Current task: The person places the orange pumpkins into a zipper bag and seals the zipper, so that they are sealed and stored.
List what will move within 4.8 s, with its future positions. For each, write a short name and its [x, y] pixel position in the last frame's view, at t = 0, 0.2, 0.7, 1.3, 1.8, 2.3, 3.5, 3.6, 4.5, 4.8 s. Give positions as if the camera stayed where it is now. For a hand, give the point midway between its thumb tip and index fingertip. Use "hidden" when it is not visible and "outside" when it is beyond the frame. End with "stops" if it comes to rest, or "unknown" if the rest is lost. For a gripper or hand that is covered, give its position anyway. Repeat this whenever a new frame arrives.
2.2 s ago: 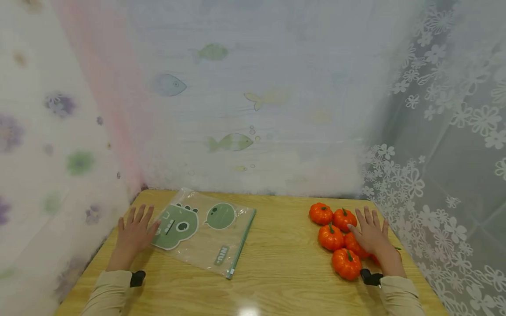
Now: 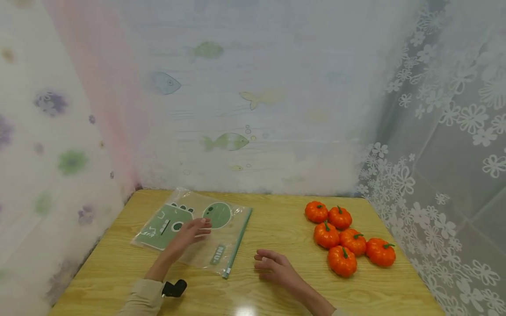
clear zipper bag with green dinosaur print: [195, 231] [195, 231] [195, 230] [195, 231] [197, 233] [197, 235] [196, 238] [196, 237] [200, 239] [202, 241]
left hand: [206, 220] [217, 223] [230, 222] [228, 225] [233, 234] [233, 234] [235, 229] [236, 229] [229, 222] [226, 222]
right hand: [258, 253] [253, 248] [253, 227] [246, 229] [238, 234] [235, 233] [239, 228] [239, 228] [247, 232] [252, 233]

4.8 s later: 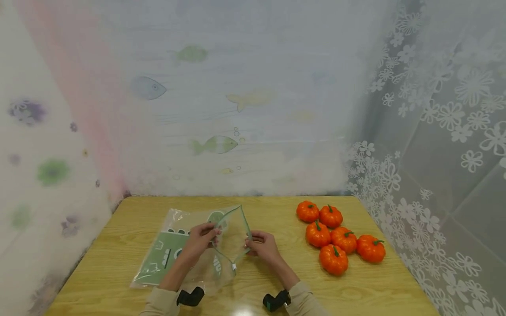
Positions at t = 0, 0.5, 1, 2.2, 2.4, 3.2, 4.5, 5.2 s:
left hand: [217, 227] [204, 226] [198, 227] [214, 230] [219, 231] [217, 228] [226, 227] [225, 228]
right hand: [244, 237] [249, 236] [253, 236] [247, 231] [247, 231] [255, 237] [308, 235] [334, 249]

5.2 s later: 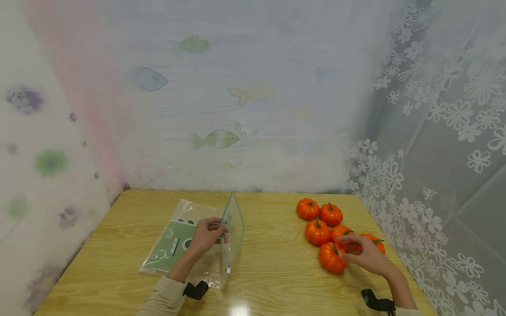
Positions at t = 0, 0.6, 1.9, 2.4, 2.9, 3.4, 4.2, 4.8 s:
small orange pumpkin: [333, 257] [333, 257] [321, 257] [320, 257] [313, 258] [300, 256] [278, 251] [259, 238]
left hand: [224, 223] [227, 225] [228, 226] [230, 231] [231, 231] [233, 229] [235, 226] [239, 230]
right hand: [334, 247] [333, 255] [321, 254] [318, 253] [311, 254] [299, 255] [279, 250] [262, 239]

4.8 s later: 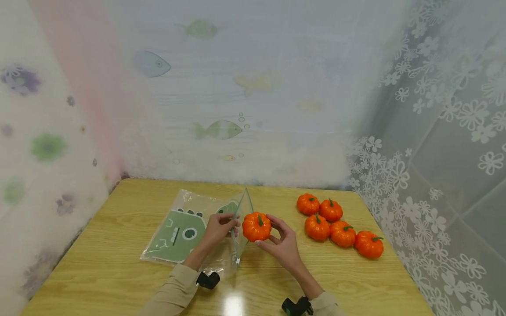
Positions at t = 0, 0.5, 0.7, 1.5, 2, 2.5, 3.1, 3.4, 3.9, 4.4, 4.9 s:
small orange pumpkin: [256, 226] [247, 223] [249, 224] [249, 234] [249, 232] [246, 233] [242, 233] [239, 232] [235, 231] stops
right hand: [259, 227] [249, 223] [251, 224] [248, 235] [249, 232] [248, 231] [245, 229] [242, 227] [237, 226] [241, 225] [260, 217]

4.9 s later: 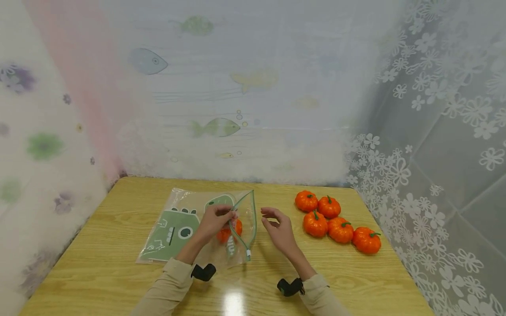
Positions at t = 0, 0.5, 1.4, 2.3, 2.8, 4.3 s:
small orange pumpkin: [315, 224] [315, 224] [317, 224] [305, 227] stops
right hand: [259, 214] [279, 213] [314, 218] [308, 224] [306, 224] [303, 224]

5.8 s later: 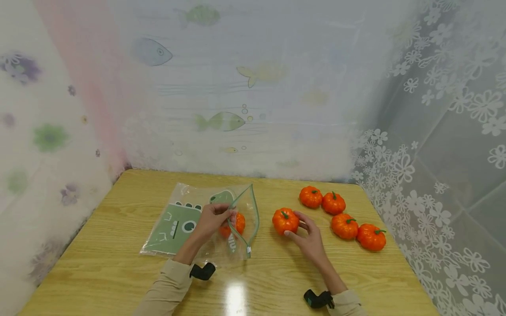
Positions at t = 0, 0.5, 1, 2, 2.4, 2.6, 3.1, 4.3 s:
small orange pumpkin: [285, 221] [273, 221] [263, 221] [254, 223] [252, 225] [251, 224] [248, 227] [244, 227]
right hand: [287, 221] [275, 222] [265, 222] [256, 222] [254, 222] [252, 222] [249, 223] [242, 223]

